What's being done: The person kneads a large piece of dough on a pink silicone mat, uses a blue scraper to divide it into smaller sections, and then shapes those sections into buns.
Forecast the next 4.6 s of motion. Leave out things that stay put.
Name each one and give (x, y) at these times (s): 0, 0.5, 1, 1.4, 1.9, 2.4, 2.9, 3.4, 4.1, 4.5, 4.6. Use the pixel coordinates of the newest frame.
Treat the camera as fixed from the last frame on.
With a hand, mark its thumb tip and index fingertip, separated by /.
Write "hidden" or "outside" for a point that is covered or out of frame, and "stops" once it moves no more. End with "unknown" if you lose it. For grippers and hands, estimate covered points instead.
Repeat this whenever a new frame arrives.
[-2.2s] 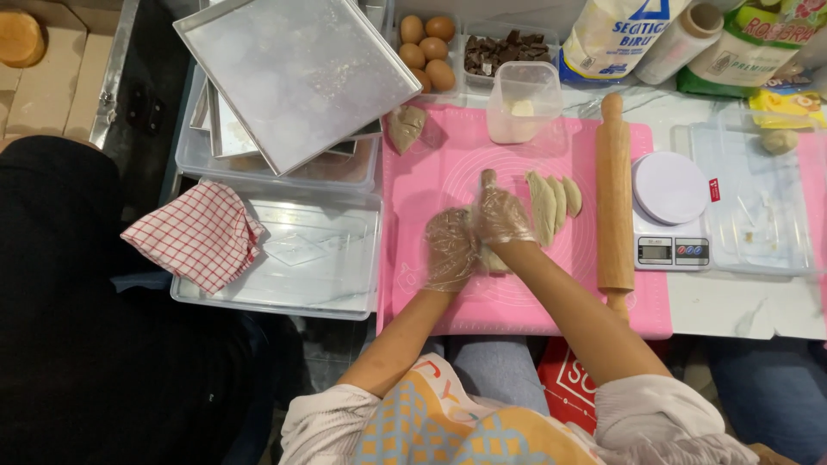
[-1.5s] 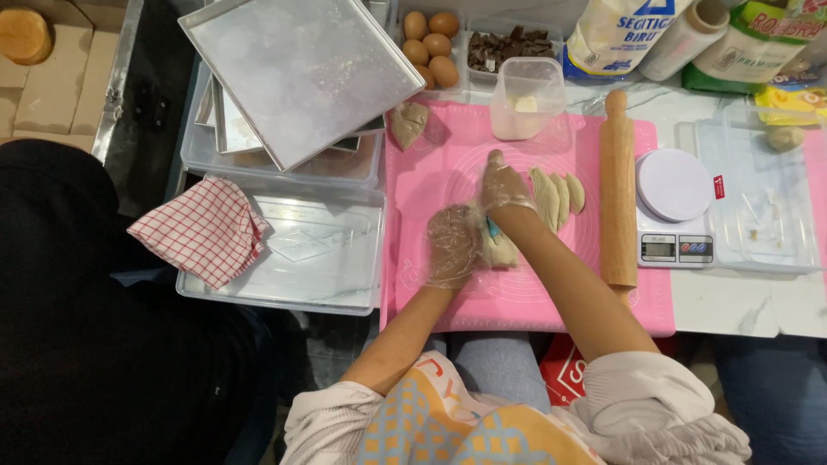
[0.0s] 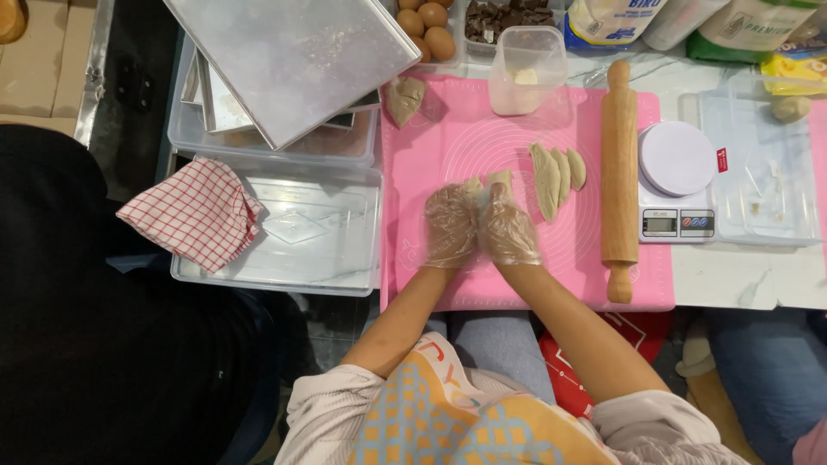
blue dough scraper: (485, 213) (525, 203) (479, 194) (475, 198) (472, 202) (462, 207) (474, 194) (461, 219) (461, 213) (542, 166) (541, 166)
tapered dough portion: (470, 200) (474, 216) (459, 215) (464, 221) (461, 222) (460, 220) (460, 218) (452, 213) (450, 212) (459, 217) (461, 209)
thick dough strip: (501, 194) (518, 191) (516, 194) stops
left hand: (481, 211)/(471, 200) (459, 194)/(462, 192) (422, 185)/(421, 177) (457, 206)/(458, 193) (457, 210)/(458, 198) (457, 215)/(458, 199) (454, 212)/(455, 193) (456, 213)/(453, 194) (455, 214)/(454, 194) (462, 206)/(458, 197) (469, 200)/(462, 203)
right hand: (477, 211)/(487, 185) (520, 176)/(538, 155) (472, 172)/(491, 151) (468, 180)/(473, 151) (461, 186)/(470, 152) (455, 190)/(466, 159) (461, 185)/(475, 158) (461, 209)/(469, 185) (474, 208)/(472, 187) (545, 136)/(557, 116) (546, 145)/(556, 122)

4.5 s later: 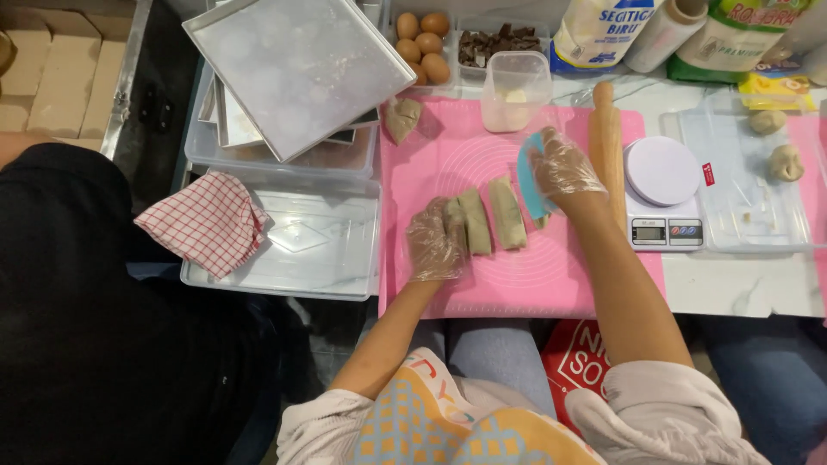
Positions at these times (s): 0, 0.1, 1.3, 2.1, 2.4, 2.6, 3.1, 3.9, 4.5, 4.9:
tapered dough portion: (454, 223) (455, 217) (485, 198) (689, 157) (678, 164) (694, 157) (694, 157) (683, 152) (665, 147) (462, 231)
left hand: (455, 213)/(452, 205) (463, 207)/(457, 211) (482, 215)/(457, 184) (491, 208)/(480, 185) (526, 187)/(517, 205) (483, 190)/(492, 177) (411, 200)/(440, 166) (403, 250)/(433, 221) (387, 248)/(416, 237) (439, 223)/(437, 208)
right hand: (532, 147)/(543, 130) (534, 156)/(543, 136) (475, 195)/(476, 169) (678, 139)/(680, 135) (677, 142)/(678, 133) (806, 129)/(803, 124) (487, 250)/(492, 225) (661, 161)/(680, 169) (654, 146)/(671, 139) (468, 209)/(473, 193)

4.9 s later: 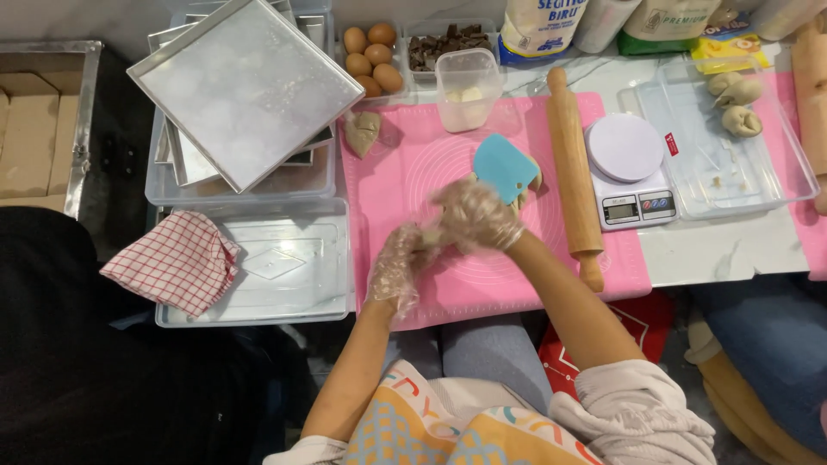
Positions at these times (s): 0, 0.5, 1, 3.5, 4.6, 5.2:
blue dough scraper: (504, 168) (472, 178) (416, 214) (512, 172) stops
tapered dough portion: (437, 235) (418, 252) (415, 251) (465, 218) (452, 241) (635, 142)
left hand: (415, 230)/(413, 215) (429, 266)/(413, 243) (429, 263)/(423, 236) (413, 225)/(448, 217) (424, 223)/(447, 216) (372, 236)/(412, 201)
right hand: (440, 212)/(444, 196) (459, 183)/(471, 154) (419, 223)/(420, 195) (448, 224)/(455, 205) (448, 260)/(448, 220) (628, 136)/(655, 131)

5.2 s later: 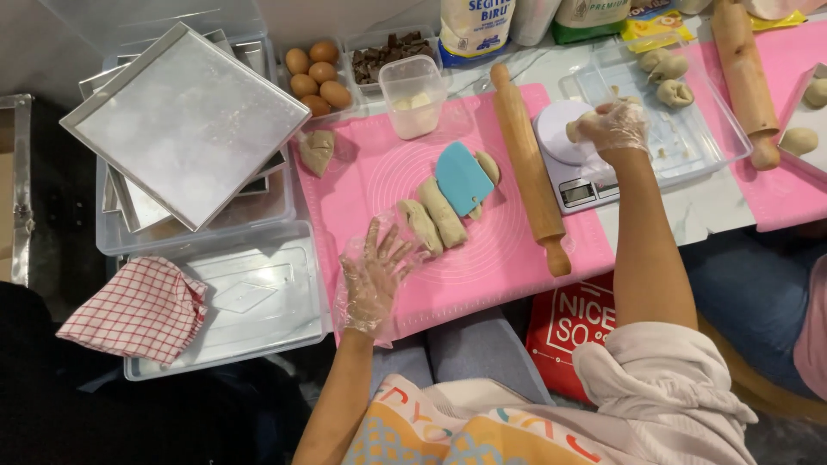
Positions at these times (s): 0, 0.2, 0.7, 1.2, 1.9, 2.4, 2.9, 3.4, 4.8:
blue dough scraper: (463, 178) (463, 178) (463, 178) (463, 178) (463, 178) (436, 179) (380, 228) (365, 239) (469, 178)
tapered dough portion: (578, 130) (570, 133) (574, 127) (573, 126) (396, 235) (365, 258) (367, 261) (369, 264) (405, 206)
left hand: (334, 260)/(372, 219) (321, 267)/(355, 224) (343, 282)/(368, 247) (355, 284)/(366, 248) (369, 230)/(384, 218) (392, 257)/(374, 248) (375, 273)/(331, 249) (379, 278)/(333, 251) (389, 217)/(378, 198)
right hand: (571, 126)/(595, 118) (570, 121)/(590, 114) (598, 88)/(610, 89) (569, 119)/(589, 107) (408, 213)/(405, 182) (435, 187)/(444, 160) (395, 237)/(374, 219) (373, 245)/(360, 214) (419, 212)/(415, 192)

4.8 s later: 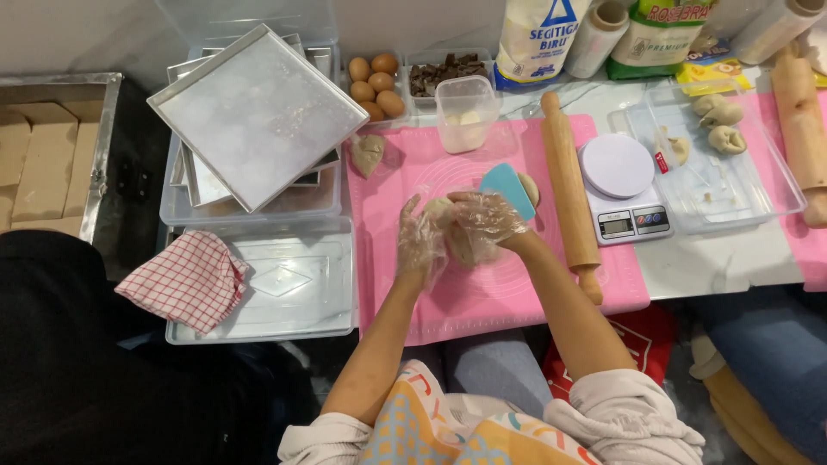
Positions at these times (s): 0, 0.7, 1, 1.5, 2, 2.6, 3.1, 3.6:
tapered dough portion: (441, 212) (686, 110) stops
small dough lump: hidden hidden (476, 200) hidden hidden (616, 162) (616, 162) (610, 160)
left hand: (428, 217)/(419, 199) (444, 211)/(430, 189) (463, 231)/(459, 218) (468, 238)/(450, 204) (378, 216)/(388, 181) (400, 206)/(443, 180) (377, 277)/(389, 236) (416, 291)/(391, 248)
right hand: (454, 218)/(453, 199) (468, 210)/(465, 199) (473, 206)/(471, 196) (612, 137)/(626, 146) (619, 161)/(609, 138) (436, 285)/(438, 284) (488, 234)/(491, 249) (606, 158)/(609, 147)

